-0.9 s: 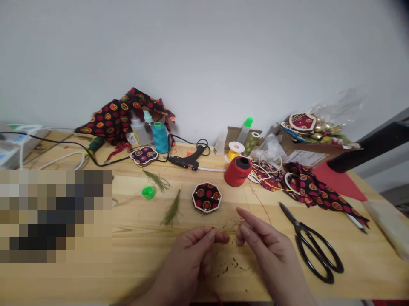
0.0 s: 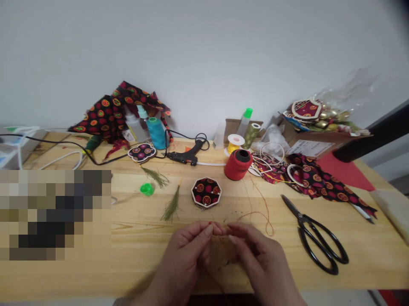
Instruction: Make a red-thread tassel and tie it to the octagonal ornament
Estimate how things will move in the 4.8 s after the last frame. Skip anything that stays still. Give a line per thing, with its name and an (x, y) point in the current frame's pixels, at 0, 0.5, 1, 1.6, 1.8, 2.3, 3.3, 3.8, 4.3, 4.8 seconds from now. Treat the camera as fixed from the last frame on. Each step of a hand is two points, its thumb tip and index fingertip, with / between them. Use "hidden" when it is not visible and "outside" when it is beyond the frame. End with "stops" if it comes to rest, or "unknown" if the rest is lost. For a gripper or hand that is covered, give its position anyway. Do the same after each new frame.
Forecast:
bundle of red thread strands: (217, 229) (224, 234) (220, 231) (217, 232) (217, 233) (219, 234) (227, 251) (228, 243) (230, 242) (229, 237)
left hand: (216, 224)/(222, 233) (227, 241)/(237, 253) (220, 231)/(228, 235) (218, 231)/(227, 234) (218, 230)/(228, 233) (221, 232)/(230, 230) (234, 249)/(225, 283) (232, 242)/(230, 275) (233, 242)/(234, 267) (232, 243)/(236, 260)
right hand: (232, 236)/(227, 227) (225, 234)/(222, 238) (228, 230)/(228, 238) (217, 238)/(215, 245) (216, 239)/(214, 245) (216, 237)/(215, 245) (226, 248)/(225, 253) (226, 236)/(233, 247) (231, 241)/(226, 239) (231, 230)/(230, 241)

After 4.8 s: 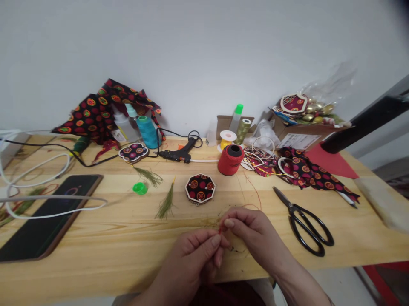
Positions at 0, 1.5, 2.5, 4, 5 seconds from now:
bundle of red thread strands: (222, 229) (221, 231) (218, 230) (206, 222) (203, 244)
left hand: (224, 234)/(229, 250) (225, 234)/(223, 263) (223, 231)/(219, 255) (208, 217)/(211, 224) (152, 229)/(166, 243)
right hand: (224, 222)/(222, 233) (219, 226)/(224, 234) (221, 226)/(226, 234) (208, 227)/(196, 230) (235, 222)/(231, 234)

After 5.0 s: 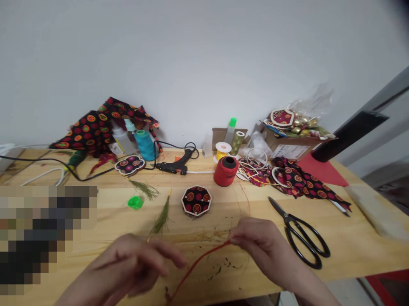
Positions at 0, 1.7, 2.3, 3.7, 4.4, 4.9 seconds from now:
black scissors: (298, 229) hidden (246, 268) (240, 266) (240, 265) (262, 244)
bundle of red thread strands: (199, 260) (210, 241) (204, 238) (207, 244) (207, 244) (199, 233)
left hand: (148, 245)/(161, 260) (212, 236)/(216, 248) (207, 235)/(210, 246) (215, 243)/(222, 256) (215, 242)/(218, 258) (201, 231)/(203, 239)

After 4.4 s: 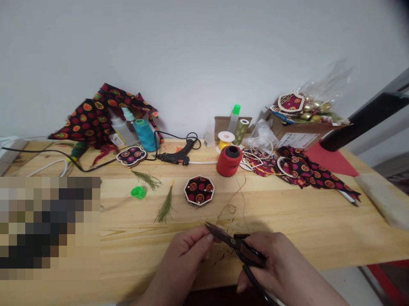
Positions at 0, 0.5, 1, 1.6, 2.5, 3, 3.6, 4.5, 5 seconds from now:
black scissors: (243, 253) (266, 234) (283, 220) (289, 214) stops
bundle of red thread strands: (210, 233) (202, 222) (200, 221) (208, 226) (211, 232) (214, 233) (215, 234) (201, 221) (210, 219)
left hand: (218, 231)/(222, 246) (204, 220)/(206, 228) (201, 219)/(204, 227) (209, 226)/(215, 234) (215, 229)/(206, 256) (215, 235)/(215, 242) (217, 235)/(212, 258) (205, 221)/(207, 231) (215, 220)/(218, 221)

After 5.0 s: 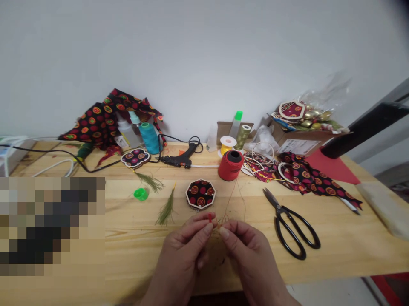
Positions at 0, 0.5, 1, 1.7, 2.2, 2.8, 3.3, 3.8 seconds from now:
bundle of red thread strands: (212, 223) (211, 223) (212, 224) (219, 232) (219, 235) (222, 220) (227, 197) (224, 197)
right hand: (218, 228)/(220, 241) (212, 232)/(215, 244) (211, 232)/(213, 243) (217, 239)/(212, 227) (219, 234)/(218, 236) (226, 211)/(228, 221) (230, 184)/(233, 193) (228, 181)/(231, 190)

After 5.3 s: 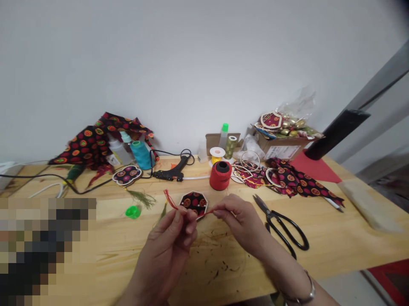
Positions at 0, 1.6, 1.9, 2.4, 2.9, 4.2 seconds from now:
bundle of red thread strands: (185, 213) (170, 237) (176, 233) (177, 235) (197, 235) (186, 237)
left hand: (189, 215)/(186, 213) (178, 238)/(179, 257) (186, 239)/(186, 251) (187, 235)/(191, 238) (204, 247)/(203, 272) (188, 238)/(191, 236)
right hand: (216, 209)/(210, 215) (267, 218)/(240, 206) (246, 224)/(244, 234) (194, 248)/(180, 234) (189, 247)/(189, 243) (199, 241)/(195, 251)

